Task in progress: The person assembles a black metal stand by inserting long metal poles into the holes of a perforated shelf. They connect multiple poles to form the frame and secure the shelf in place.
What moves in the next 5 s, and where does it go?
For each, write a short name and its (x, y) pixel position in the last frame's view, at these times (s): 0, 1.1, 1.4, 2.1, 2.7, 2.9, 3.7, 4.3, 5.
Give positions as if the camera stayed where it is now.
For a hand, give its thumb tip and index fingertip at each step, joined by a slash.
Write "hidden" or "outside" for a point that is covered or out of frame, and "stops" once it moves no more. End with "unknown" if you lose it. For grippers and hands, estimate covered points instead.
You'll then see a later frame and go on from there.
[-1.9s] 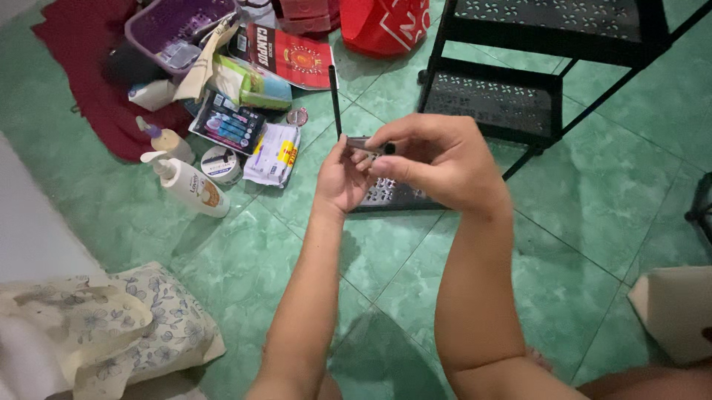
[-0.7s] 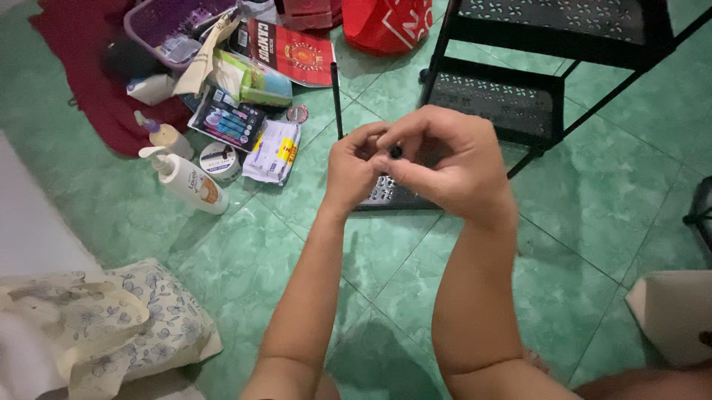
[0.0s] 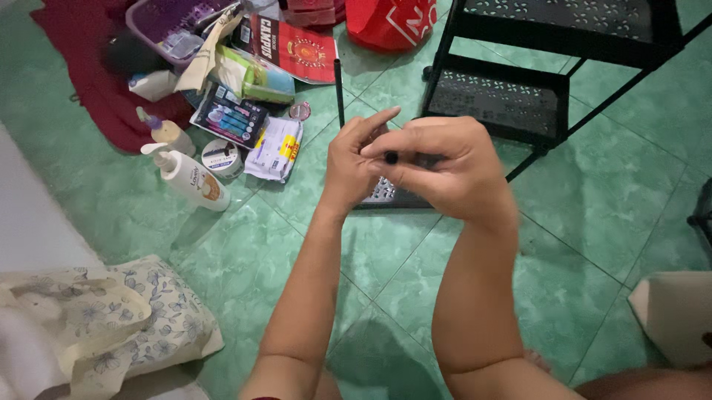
black metal pole: (389, 158) (395, 127) (425, 115) (369, 147) (353, 131) (338, 131) (310, 126) (294, 106) (286, 97)
black metal pole: hidden (395, 167) (395, 167) (395, 167) (395, 167) (395, 167) (365, 123) (348, 144) (349, 145)
left hand: (386, 148)/(395, 108) (370, 145)/(368, 131) (366, 143)/(366, 133) (379, 145)/(382, 139) (361, 148)/(371, 152) (354, 146)/(363, 148) (337, 145)/(352, 148) (335, 130)/(352, 126) (325, 125)/(342, 140)
right hand: (377, 172)/(374, 151) (450, 97)/(432, 109) (507, 71)/(477, 89) (376, 126)/(372, 126) (413, 109)/(410, 99) (417, 157)/(417, 138) (401, 152)/(400, 151) (384, 181)/(385, 177) (373, 173)/(378, 173)

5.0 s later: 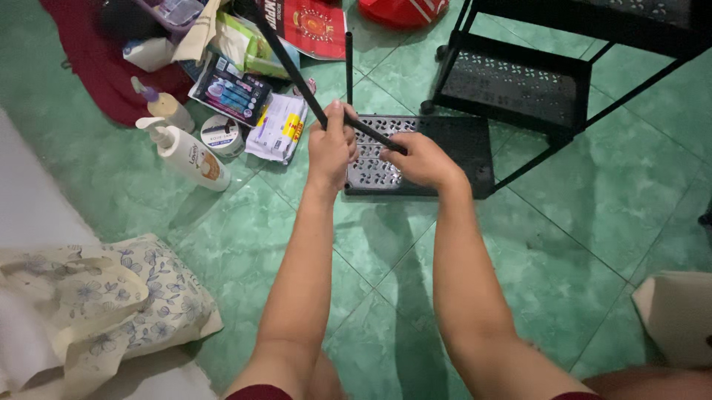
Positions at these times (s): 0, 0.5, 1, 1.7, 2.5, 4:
black metal pole: (293, 69) (294, 75) (351, 65) (508, 61) (454, 134) (490, 105)
black metal pole: (376, 134) (375, 117) (490, 89) outside outside (640, 111)
left hand: (335, 102)/(352, 120) (340, 111)/(357, 127) (383, 96)/(395, 115) (496, 112)/(493, 112) (480, 134)/(482, 135) (492, 135)/(492, 130)
right hand: (383, 156)/(388, 156) (369, 152)/(379, 157) (438, 152)/(435, 160) (626, 120)/(619, 124) (558, 158)/(552, 150) (531, 202)/(522, 193)

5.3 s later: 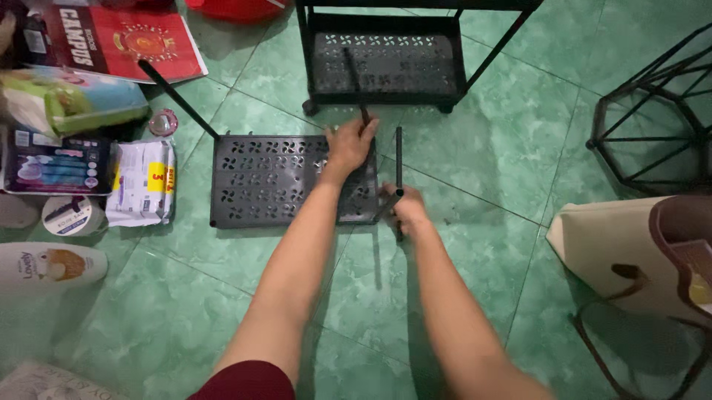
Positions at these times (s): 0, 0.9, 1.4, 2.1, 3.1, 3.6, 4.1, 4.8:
black metal pole: (357, 89) (387, 102) (388, 105) (355, 80) (387, 104) stops
left hand: (375, 124)/(371, 123) (382, 133)/(379, 125) (376, 142)/(376, 131) (373, 130)/(364, 120) (375, 140)/(374, 131) (378, 141)/(373, 129) (379, 138)/(375, 129) (376, 144)/(374, 135)

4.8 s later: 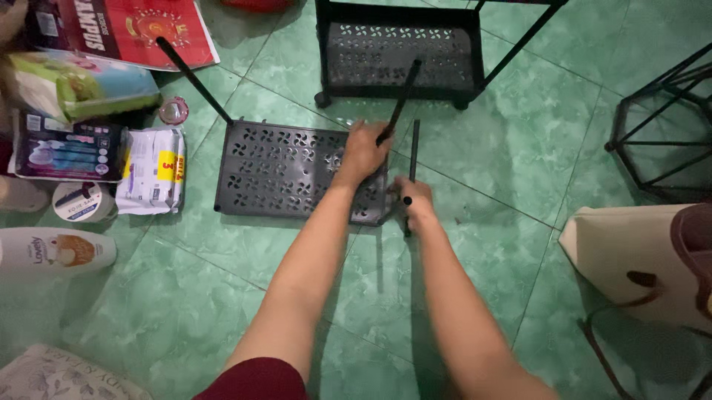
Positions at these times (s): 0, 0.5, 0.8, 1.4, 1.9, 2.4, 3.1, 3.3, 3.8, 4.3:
black metal pole: (413, 176) (411, 172) (424, 147) (378, 126) (356, 120) (367, 119) (363, 122) (362, 123) (362, 123) (359, 119)
left hand: (390, 138)/(388, 128) (388, 141)/(387, 129) (380, 142)/(380, 111) (401, 119)/(412, 124) (365, 124)/(358, 129) (380, 138)/(375, 144) stops
right hand: (398, 178)/(391, 187) (409, 174)/(408, 175) (418, 156)/(423, 147) (388, 158)/(388, 147) (415, 51)/(407, 51) (409, 47)/(404, 82) (399, 60)/(407, 95) (401, 60)/(402, 96) (405, 55)/(411, 92) (421, 43)/(410, 84)

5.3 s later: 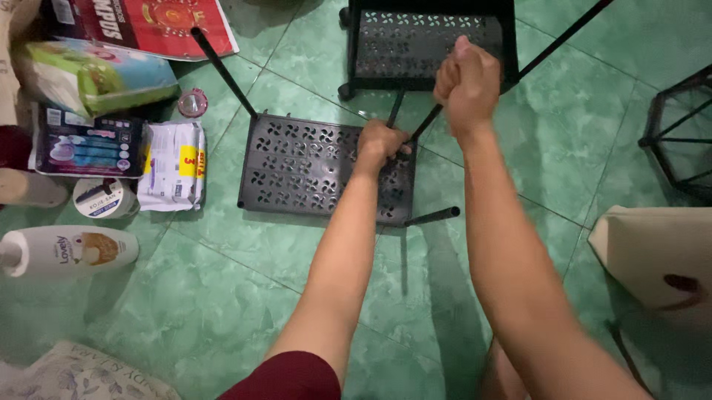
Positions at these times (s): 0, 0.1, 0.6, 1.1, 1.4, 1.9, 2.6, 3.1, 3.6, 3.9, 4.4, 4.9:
right hand: (467, 42)/(466, 76) (477, 50)/(461, 76) (467, 52)/(453, 92) (450, 56)/(458, 92) (469, 52)/(448, 81) (460, 48)/(448, 81) (455, 47)/(460, 81) (469, 52)/(448, 76) (454, 51)/(448, 85) (449, 51)/(449, 85) (442, 47)/(453, 78) (447, 54)/(437, 86)

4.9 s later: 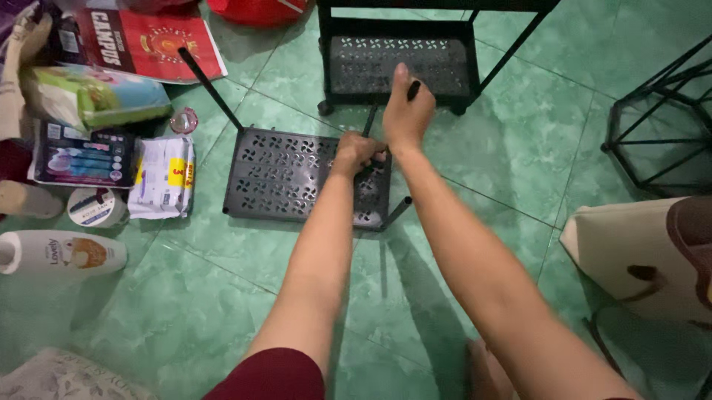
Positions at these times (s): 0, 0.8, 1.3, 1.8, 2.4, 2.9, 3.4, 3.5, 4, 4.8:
black metal pole: (403, 118) (396, 120) (397, 118) (392, 121) (391, 120) (385, 113) (384, 117) (389, 113) (400, 111) (400, 111)
black metal pole: (368, 127) (364, 125) (364, 125) (364, 124) (366, 125) (365, 124) (367, 126) (366, 125) (364, 125) (350, 123)
black metal pole: (396, 213) (396, 213) (396, 213) (396, 213) (396, 213) (396, 213) (396, 213) (396, 213) (396, 213) (404, 174)
left hand: (384, 147)/(377, 155) (382, 145)/(378, 152) (382, 147)/(376, 152) (381, 148)/(376, 154) (381, 148)/(378, 154) (380, 145)/(377, 151) (381, 148)/(379, 154) (382, 145)/(379, 152) (381, 144)/(377, 152) (366, 138)/(356, 138)
right hand: (403, 70)/(399, 98) (394, 76)/(409, 106) (403, 69)/(401, 104) (396, 82)/(402, 108) (400, 71)/(410, 100) (411, 66)/(406, 91) (395, 72)/(399, 101) (395, 67)/(400, 98) (424, 116)/(436, 102) (411, 173)/(407, 162)

